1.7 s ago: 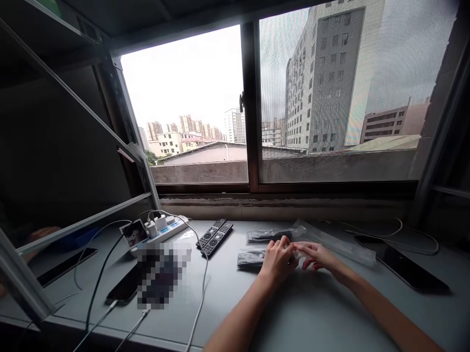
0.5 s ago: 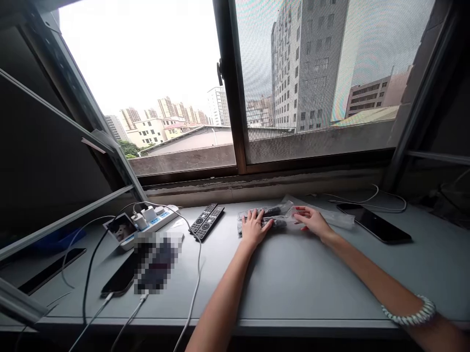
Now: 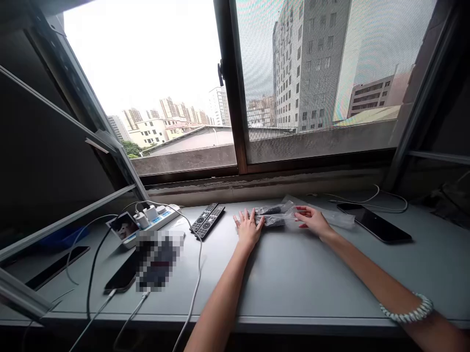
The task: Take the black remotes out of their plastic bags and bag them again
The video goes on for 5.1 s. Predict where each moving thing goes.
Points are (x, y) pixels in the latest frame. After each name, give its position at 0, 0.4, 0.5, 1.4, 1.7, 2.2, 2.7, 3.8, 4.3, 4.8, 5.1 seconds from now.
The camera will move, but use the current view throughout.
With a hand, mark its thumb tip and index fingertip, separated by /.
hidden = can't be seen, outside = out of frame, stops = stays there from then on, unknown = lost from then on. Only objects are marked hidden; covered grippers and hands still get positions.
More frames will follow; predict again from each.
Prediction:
black remote control: (211, 221) (211, 221) (211, 221) (211, 221) (211, 221) (211, 221) (217, 219) (226, 213) (226, 213) (228, 216) (222, 212)
clear plastic bag: (323, 212) (323, 212) (323, 212) (323, 212) (323, 212) (323, 212) (314, 211) (313, 208) (313, 209) (313, 207) (286, 204)
left hand: (264, 217)/(255, 210) (268, 221)/(262, 211) (268, 221)/(262, 211) (268, 220)/(258, 210) (267, 220)/(258, 211) (233, 215)/(223, 209) (225, 220)/(220, 213) (233, 212)/(227, 201) (233, 212)/(228, 202) (234, 215)/(230, 205) (228, 209)/(222, 199)

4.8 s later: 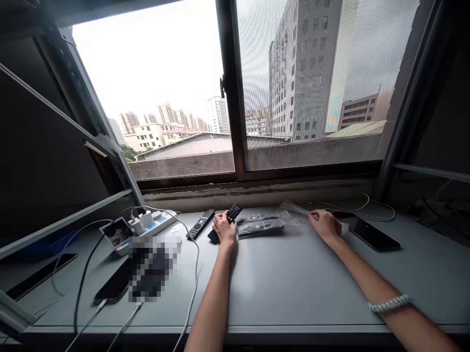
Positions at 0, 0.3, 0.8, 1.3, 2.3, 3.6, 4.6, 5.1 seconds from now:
black remote control: (225, 223) (221, 218) (256, 215) (288, 215) (289, 208) (299, 204) (289, 222) (277, 229)
clear plastic bag: (308, 215) (283, 211) (267, 244) (267, 244) (245, 229) (240, 226) (239, 232) (234, 234)
left hand: (231, 222)/(227, 211) (226, 216)/(221, 206) (261, 221)/(260, 205) (283, 232)/(280, 217) (255, 231)/(263, 231) (251, 223)/(258, 222) (270, 234)/(269, 230) (269, 235)/(267, 233)
right hand: (312, 214)/(310, 215) (291, 218)/(288, 218) (279, 222)/(277, 212) (298, 206)/(292, 207) (292, 216)/(288, 206) (308, 204)/(310, 198) (308, 206)/(302, 209) (292, 214)/(281, 219)

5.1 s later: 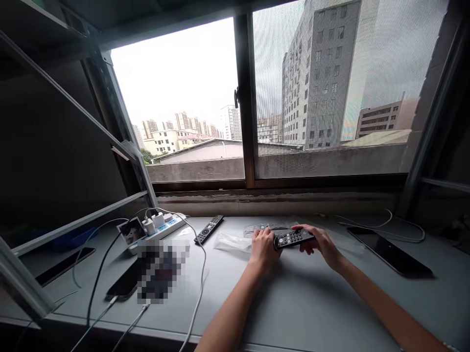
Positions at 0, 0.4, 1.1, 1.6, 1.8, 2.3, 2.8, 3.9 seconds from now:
black remote control: (287, 240) (277, 244) (292, 230) (294, 227) (291, 229) (282, 233) (269, 239) (263, 249)
clear plastic bag: (242, 242) (246, 239) (267, 237) (268, 238) (270, 240) (268, 237) (266, 239) (269, 248)
left hand: (278, 246)/(276, 243) (280, 246)/(278, 240) (277, 241)/(272, 231) (285, 243)/(277, 233) (281, 242)/(277, 233) (286, 240)/(278, 230) (290, 248)/(288, 232) (299, 258)/(294, 238)
right hand: (303, 225)/(291, 229) (289, 244)/(281, 244) (317, 216)/(309, 221) (319, 215)/(309, 221) (313, 217)/(301, 217) (305, 224)/(298, 215) (298, 237)/(298, 242) (296, 240)/(297, 240)

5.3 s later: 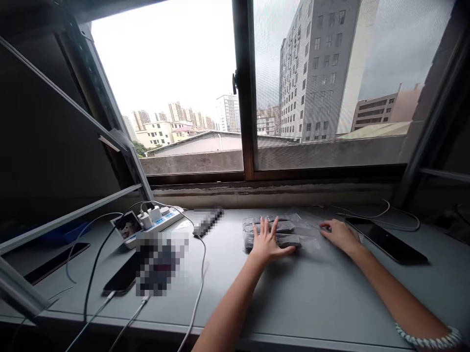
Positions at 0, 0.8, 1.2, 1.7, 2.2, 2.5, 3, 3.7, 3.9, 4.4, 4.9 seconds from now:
black remote control: (209, 222) (209, 222) (208, 224) (218, 222) (256, 206) (311, 220) (321, 211) (316, 223) (321, 220) (320, 220) (316, 211)
clear plastic bag: (323, 227) (293, 212) (277, 247) (279, 257) (289, 258) (289, 258) (287, 258) (277, 259) (272, 258) (264, 251) (254, 246)
left hand: (297, 251)/(280, 219) (244, 217)/(238, 210) (221, 224)/(210, 219) (222, 226)/(214, 219) (254, 217)/(250, 198) (297, 237)/(300, 217) (320, 277)/(310, 250) (307, 266)/(303, 261) (298, 251)/(298, 246) (292, 240)/(298, 229) (272, 228)/(277, 228)
right hand: (323, 231)/(320, 228) (306, 225)/(298, 221) (295, 255)/(289, 260) (294, 273)/(287, 267) (287, 238)/(282, 224) (316, 205)/(304, 203) (333, 206)/(318, 209) (330, 215)/(322, 216) (333, 214)/(324, 215) (334, 216)/(326, 215) (326, 211)/(318, 205)

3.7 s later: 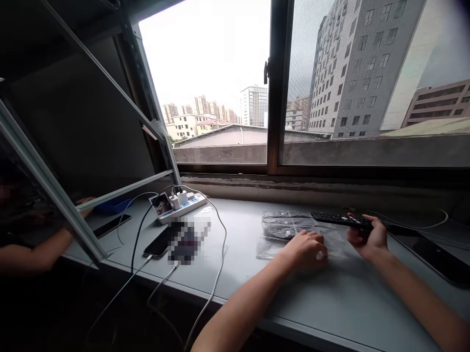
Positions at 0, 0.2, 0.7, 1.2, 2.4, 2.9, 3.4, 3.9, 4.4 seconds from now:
black remote control: (344, 221) (350, 219) (350, 220) (347, 209) (338, 203) (349, 209) (338, 217) (339, 220) (326, 224)
clear plastic bag: (295, 251) (290, 249) (282, 242) (272, 236) (266, 232) (269, 231) (271, 228) (270, 228) (266, 232)
left hand: (327, 263)/(324, 258) (319, 247)/(319, 242) (314, 235)/(321, 225) (293, 221)/(298, 222) (298, 225)/(300, 214) (301, 223)/(299, 209) (301, 227)/(303, 210) (309, 235)/(307, 223) (306, 239)/(298, 227)
right hand: (362, 216)/(351, 216) (366, 215)/(355, 215) (367, 218)/(356, 215) (357, 210)/(348, 203) (343, 215)/(334, 206) (367, 206)/(366, 203) (361, 208)/(355, 208) (355, 206)/(347, 207) (338, 214)/(335, 215)

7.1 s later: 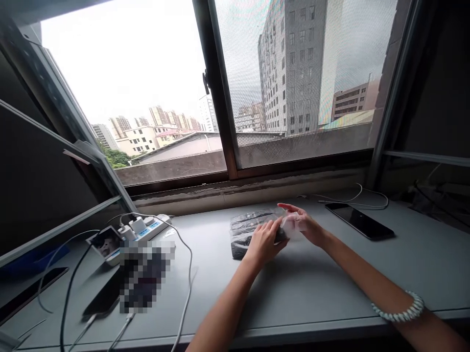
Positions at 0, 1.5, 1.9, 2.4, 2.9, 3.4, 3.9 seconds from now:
left hand: (287, 241)/(284, 221) (263, 225)/(264, 221) (247, 225)/(242, 216) (255, 227)/(247, 220) (285, 258)/(272, 222) (286, 249)/(266, 220) (281, 248)/(264, 219)
right hand: (287, 217)/(278, 206) (282, 225)/(277, 226) (281, 227)/(277, 230) (280, 229)/(276, 231) (281, 231)/(277, 232) (287, 223)/(283, 223) (284, 220)/(280, 216)

